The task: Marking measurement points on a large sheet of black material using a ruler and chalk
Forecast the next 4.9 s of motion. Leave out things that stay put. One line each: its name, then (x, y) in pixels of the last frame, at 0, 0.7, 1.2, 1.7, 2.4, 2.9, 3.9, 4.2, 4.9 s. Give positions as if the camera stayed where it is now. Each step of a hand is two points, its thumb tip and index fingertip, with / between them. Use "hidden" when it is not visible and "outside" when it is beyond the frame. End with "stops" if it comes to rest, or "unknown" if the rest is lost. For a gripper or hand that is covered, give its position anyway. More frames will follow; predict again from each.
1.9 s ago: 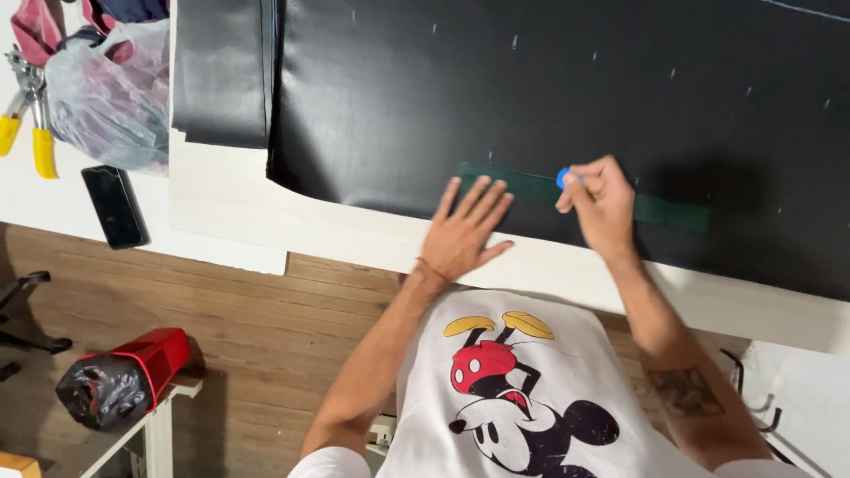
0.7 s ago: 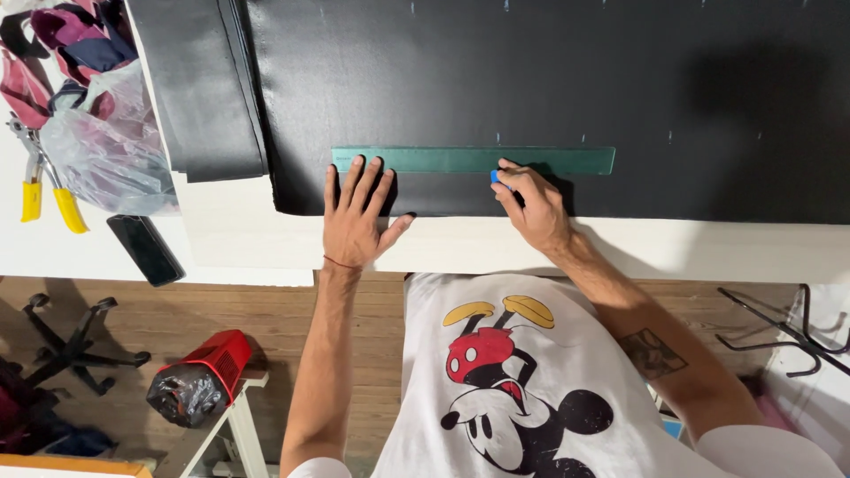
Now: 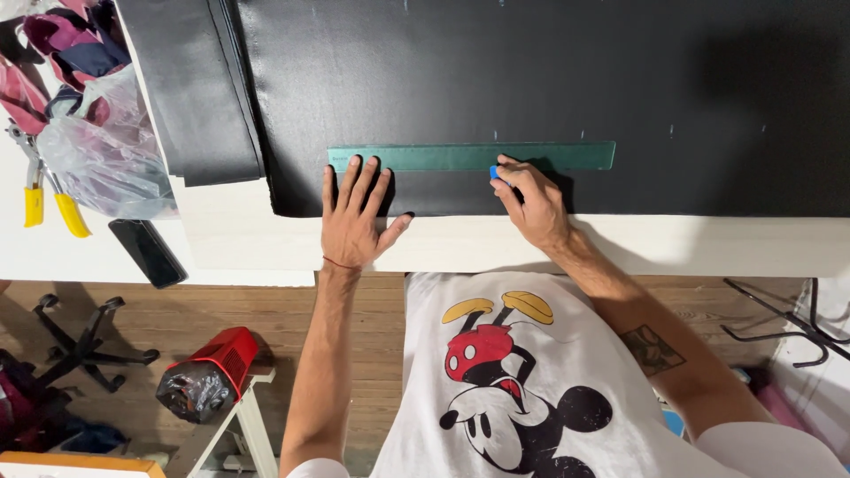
green transparent ruler: (470, 157) (471, 156) (469, 156) (460, 157) (447, 156) (442, 155) (439, 157) (433, 156) (417, 161)
blue tailor's chalk: (494, 173) (494, 172) (495, 170) (417, 132) (418, 141) (420, 139) (333, 141) (327, 138) (340, 137)
left hand: (413, 213)/(391, 170) (412, 211)/(390, 169) (410, 211)/(389, 169) (406, 213)/(386, 169) (401, 213)/(386, 169) (397, 210)/(383, 167) (399, 214)/(380, 169) (398, 214)/(381, 169) (384, 214)/(373, 169)
right hand: (490, 182)/(495, 170) (489, 182)/(494, 170) (493, 178)/(497, 169) (417, 130)/(427, 131) (419, 141)/(413, 134) (420, 141)/(416, 131) (332, 139)/(338, 138) (326, 135)/(329, 134) (338, 137)/(338, 130)

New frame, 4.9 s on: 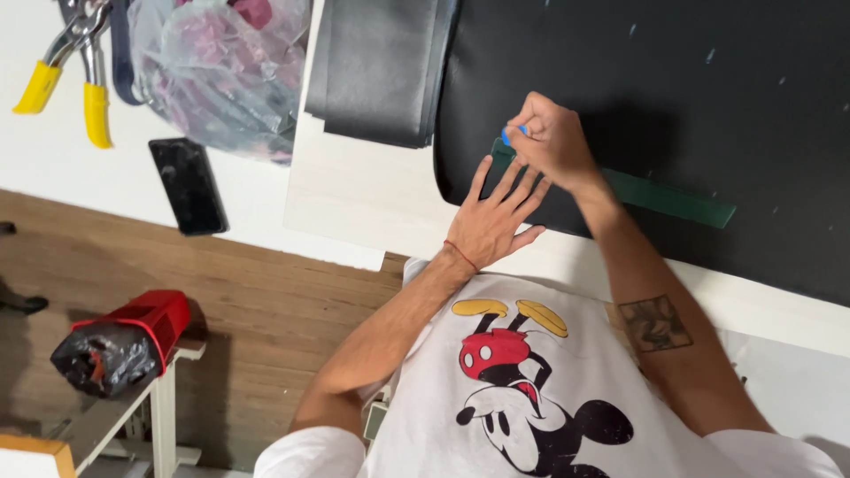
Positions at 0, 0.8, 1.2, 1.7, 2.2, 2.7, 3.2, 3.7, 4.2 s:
green transparent ruler: (614, 185) (573, 188) (505, 153) (515, 70) (518, 73) (528, 69) (527, 73) (533, 63) (535, 63)
blue tailor's chalk: (511, 134) (604, 209) (496, 241) (463, 199) (452, 227) (464, 227) stops
left hand: (548, 225)/(551, 178) (501, 223)/(498, 175) (526, 127)/(498, 53) (532, 65)/outside (533, 82)/outside (529, 92)/outside (534, 89)/outside stops
right hand: (510, 134)/(510, 127) (603, 214)/(607, 213) (496, 252)/(502, 251) (460, 203)/(469, 211) (450, 235)/(454, 236) (467, 230)/(466, 235) (461, 240)/(464, 236) (464, 238)/(467, 237) (465, 234)/(474, 235)

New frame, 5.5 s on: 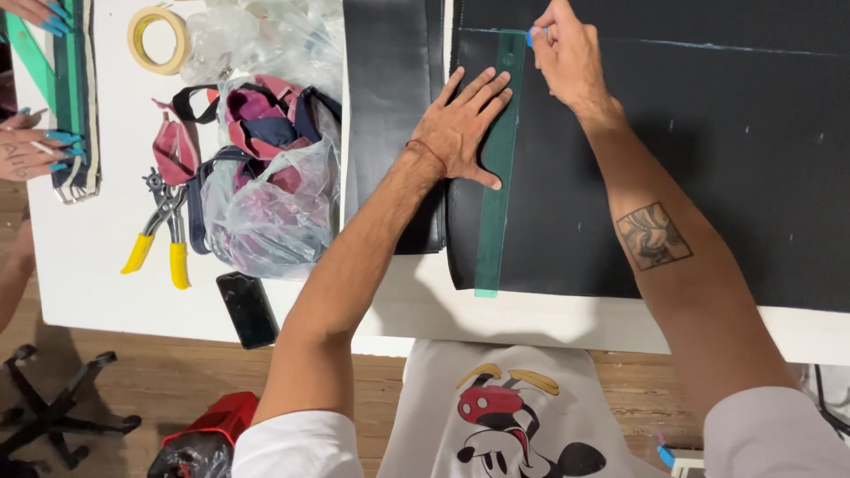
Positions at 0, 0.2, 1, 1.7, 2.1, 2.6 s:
green transparent ruler: (498, 163) (499, 164) (498, 161) (576, 173) stops
blue tailor's chalk: (533, 37) (531, 34) (512, 285) (627, 279) (630, 277) (634, 275)
left hand: (500, 191)/(509, 90) (498, 192)/(507, 92) (496, 190)/(507, 86) (586, 199)/(594, 100) stops
right hand: (538, 28)/(539, 31) (540, 28)/(539, 30) (516, 288)/(515, 288) (634, 278)/(631, 272) (636, 277)/(637, 281) (641, 271)/(643, 277)

